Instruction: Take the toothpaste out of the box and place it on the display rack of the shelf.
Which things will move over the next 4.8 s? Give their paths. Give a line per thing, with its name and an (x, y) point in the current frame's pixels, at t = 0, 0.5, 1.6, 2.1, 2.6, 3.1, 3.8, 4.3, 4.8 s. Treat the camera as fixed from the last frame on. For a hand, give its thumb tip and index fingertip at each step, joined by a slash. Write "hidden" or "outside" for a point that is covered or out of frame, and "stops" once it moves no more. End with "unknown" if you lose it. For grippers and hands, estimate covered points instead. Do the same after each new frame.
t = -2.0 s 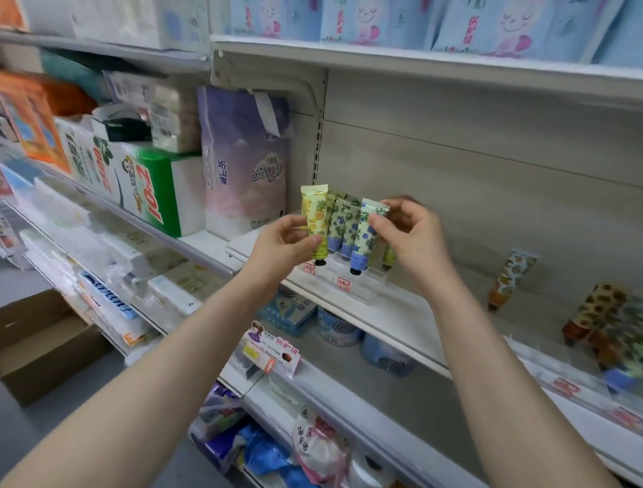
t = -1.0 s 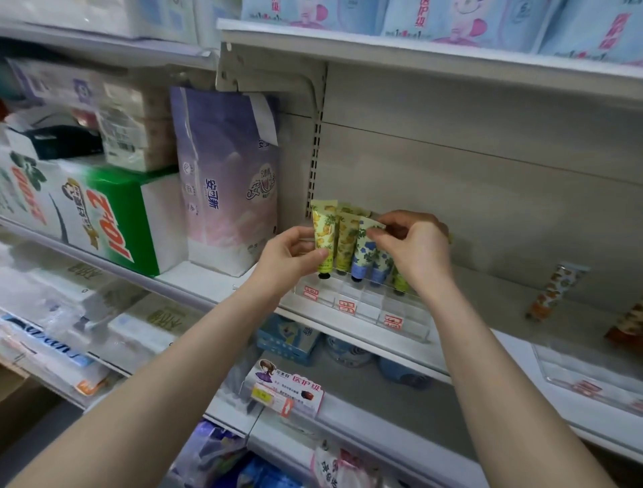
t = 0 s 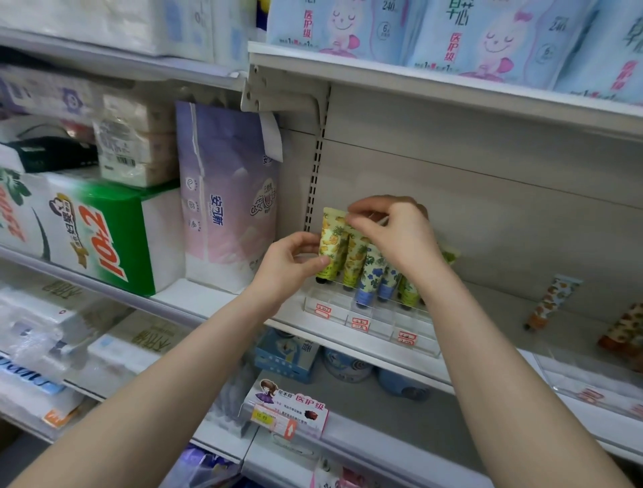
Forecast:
yellow pineapple-print tube: (333, 244) (332, 249) (330, 260) stops
left hand: (328, 260)/(326, 243) (322, 259)/(325, 243) (312, 254)/(318, 238) (329, 229)/(335, 212) (457, 273)/(473, 256) outside outside outside outside
right hand: (347, 214)/(347, 208) (337, 222)/(335, 222) (336, 233)/(333, 230) (368, 226)/(362, 222) (490, 283)/(483, 275) outside outside outside outside

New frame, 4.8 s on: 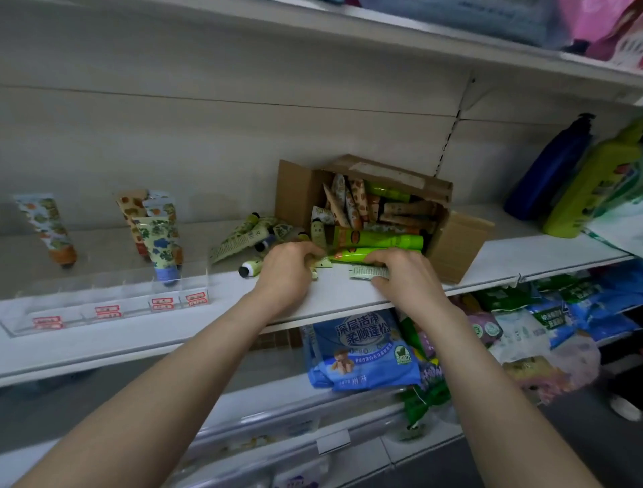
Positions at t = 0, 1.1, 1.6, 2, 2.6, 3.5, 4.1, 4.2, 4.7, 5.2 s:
yellow pineapple-print tube: (320, 264) (322, 234) (327, 233) (317, 237) (291, 246) outside outside outside outside outside
blueberry-print tube: (370, 272) (377, 237) (368, 233) (356, 236) (322, 240) (2, 290) outside outside outside outside
left hand: (300, 259)/(321, 249) (327, 240)/(314, 222) (331, 231)/(325, 222) (322, 233)/(314, 225) (296, 242)/(287, 231) outside outside outside outside outside
right hand: (377, 274)/(365, 256) (374, 231)/(370, 219) (367, 226)/(362, 213) (351, 229)/(347, 215) (320, 234)/(309, 217) (8, 279)/outside outside outside outside outside

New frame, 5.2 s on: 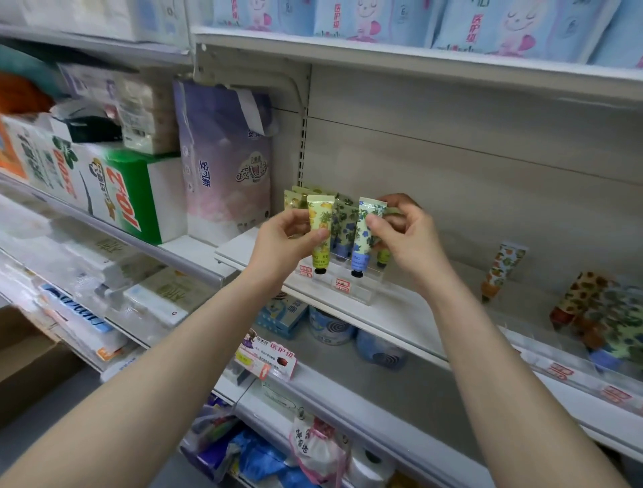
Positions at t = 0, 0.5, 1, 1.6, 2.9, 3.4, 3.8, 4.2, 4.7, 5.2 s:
yellow pineapple-print tube: (320, 232) (302, 223) (302, 223) (301, 223) (306, 218) (307, 226) stops
blueberry-print tube: (366, 236) (347, 231) (343, 237) (340, 242) stops
left hand: (326, 232)/(313, 219) (305, 221)/(297, 209) (299, 222)/(294, 209) (298, 224)/(294, 210) (279, 205)/(276, 192) (281, 205)/(279, 195) (279, 197)/(278, 182) (295, 206)/(297, 191) (394, 250)/(400, 234) outside
right hand: (367, 216)/(373, 205) (344, 216)/(350, 208) (340, 218)/(349, 210) (343, 217)/(344, 208) (309, 191)/(306, 192) (306, 197)/(303, 195) (309, 192)/(309, 187) (321, 200)/(323, 196) (425, 258)/(424, 251) outside

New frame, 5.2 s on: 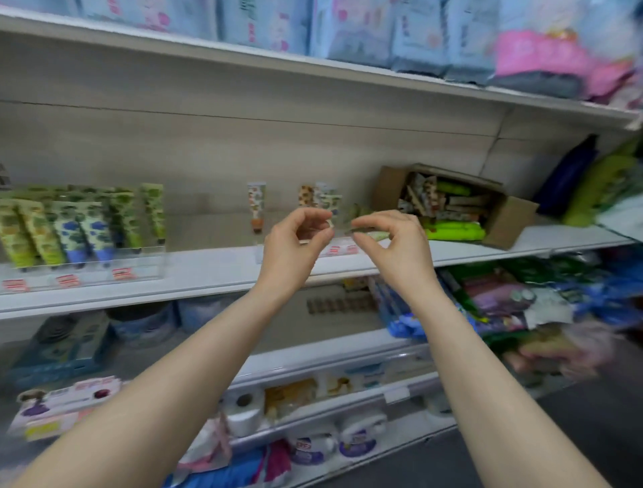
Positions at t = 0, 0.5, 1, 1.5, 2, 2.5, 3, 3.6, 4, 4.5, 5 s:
yellow pineapple-print tube: (375, 235) hidden hidden hidden (383, 235) (378, 215) (381, 203) (345, 220) (254, 241) (54, 313) outside
yellow pineapple-print tube: hidden hidden (406, 224) (406, 224) (402, 235) (398, 233) (411, 195) (376, 206) (298, 221) (125, 270) outside
left hand: (329, 232)/(330, 217) (401, 232)/(402, 218) (393, 221)/(394, 204) (392, 225)/(390, 210) (383, 234)/(387, 220) (389, 220)/(371, 205) (390, 206)/(387, 203) (349, 213)/(352, 211) (255, 236)/(257, 234) (49, 304)/(50, 301) outside
right hand: (355, 234)/(351, 224) (428, 235)/(422, 219) (417, 222)/(410, 205) (419, 218)/(402, 206) (421, 223)/(395, 217) (407, 231)/(394, 221) (413, 193)/(408, 189) (377, 203)/(365, 203) (293, 220)/(288, 219) (118, 270)/(107, 268) outside

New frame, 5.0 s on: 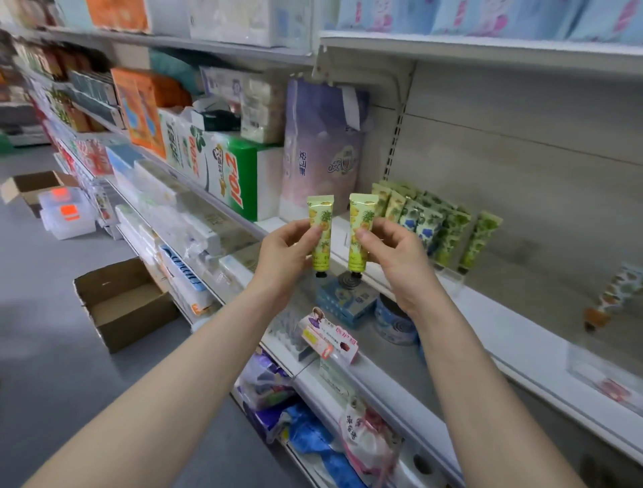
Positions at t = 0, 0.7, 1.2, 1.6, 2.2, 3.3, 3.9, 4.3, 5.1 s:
yellow pineapple-print tube: (320, 234) (333, 190) (353, 191) (366, 209) (364, 216) stops
yellow pineapple-print tube: (360, 233) (364, 194) (387, 203) (390, 209) (384, 225) stops
left hand: (319, 228)/(326, 226) (332, 185)/(334, 177) (349, 187)/(352, 180) (361, 203)/(367, 195) (360, 213)/(367, 204) (353, 210)/(356, 196) (376, 241)/(377, 231) (502, 324)/(507, 310) outside
right hand: (357, 230)/(353, 222) (359, 189)/(364, 179) (383, 185)/(388, 186) (389, 196)/(395, 200) (381, 215)/(386, 218) (377, 224)/(385, 205) (405, 259)/(417, 243) (545, 359)/(569, 339) outside

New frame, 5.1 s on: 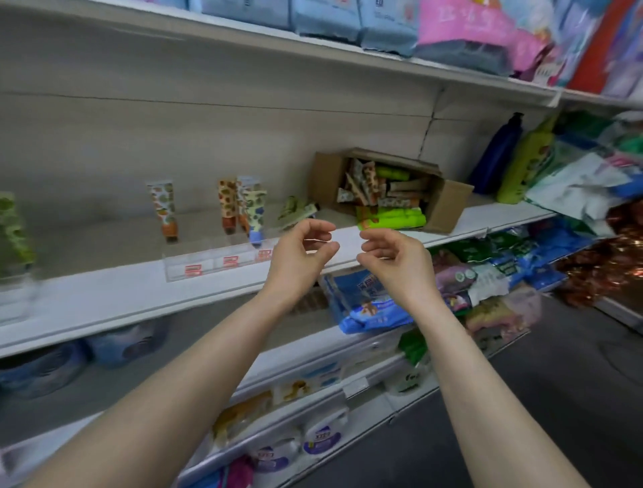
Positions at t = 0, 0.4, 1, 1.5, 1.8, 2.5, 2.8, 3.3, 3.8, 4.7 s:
blueberry-print tube: hidden hidden (312, 205) (308, 198) (310, 195) (324, 202) (313, 201) (209, 219) outside outside
blueberry-print tube: hidden hidden hidden (314, 214) (314, 201) (332, 195) (325, 200) (245, 207) (71, 253) outside
left hand: (336, 243)/(334, 230) (350, 215)/(350, 198) (310, 214)/(303, 192) (316, 203)/(312, 189) (316, 201)/(313, 186) (324, 212)/(316, 209) (320, 211)/(310, 208) (221, 233)/(205, 227) (6, 306)/outside outside
right hand: (360, 255)/(359, 236) (364, 217)/(365, 201) (342, 212)/(333, 195) (325, 207)/(305, 206) (324, 214)/(322, 220) (334, 208)/(326, 195) (324, 200)/(318, 198) (240, 215)/(238, 208) (63, 264)/(64, 250) outside

